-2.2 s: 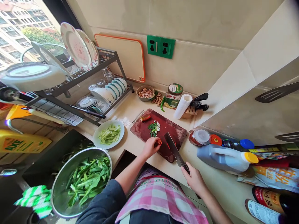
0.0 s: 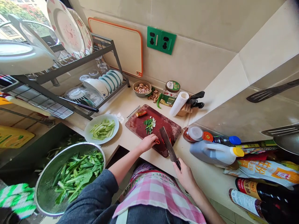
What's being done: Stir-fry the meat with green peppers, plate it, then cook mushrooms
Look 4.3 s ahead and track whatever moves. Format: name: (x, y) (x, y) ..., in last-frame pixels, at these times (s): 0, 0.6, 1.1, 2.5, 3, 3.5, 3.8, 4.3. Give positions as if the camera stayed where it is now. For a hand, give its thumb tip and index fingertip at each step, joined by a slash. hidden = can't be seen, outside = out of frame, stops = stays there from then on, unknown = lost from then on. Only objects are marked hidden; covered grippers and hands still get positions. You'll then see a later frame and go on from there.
black-handled kitchen knife: (169, 147) (164, 138) (164, 138) (161, 142) (164, 144) (160, 144) (162, 151) (172, 155)
red chili pepper: (157, 142) (162, 142) (161, 142) (159, 144) (167, 143) stops
left hand: (155, 143)/(158, 141) (160, 143)/(162, 143) (159, 143)/(160, 144) (158, 146)/(160, 148) (159, 145)/(161, 146) (151, 126)/(153, 124) (160, 146)/(164, 149) (156, 129)/(159, 125)
right hand: (174, 162)/(174, 165) (167, 151)/(166, 152) (167, 151)/(166, 152) (166, 156)/(166, 157) (167, 157)/(167, 159) (167, 162)/(167, 157) (164, 161)/(163, 156) (178, 171)/(176, 169)

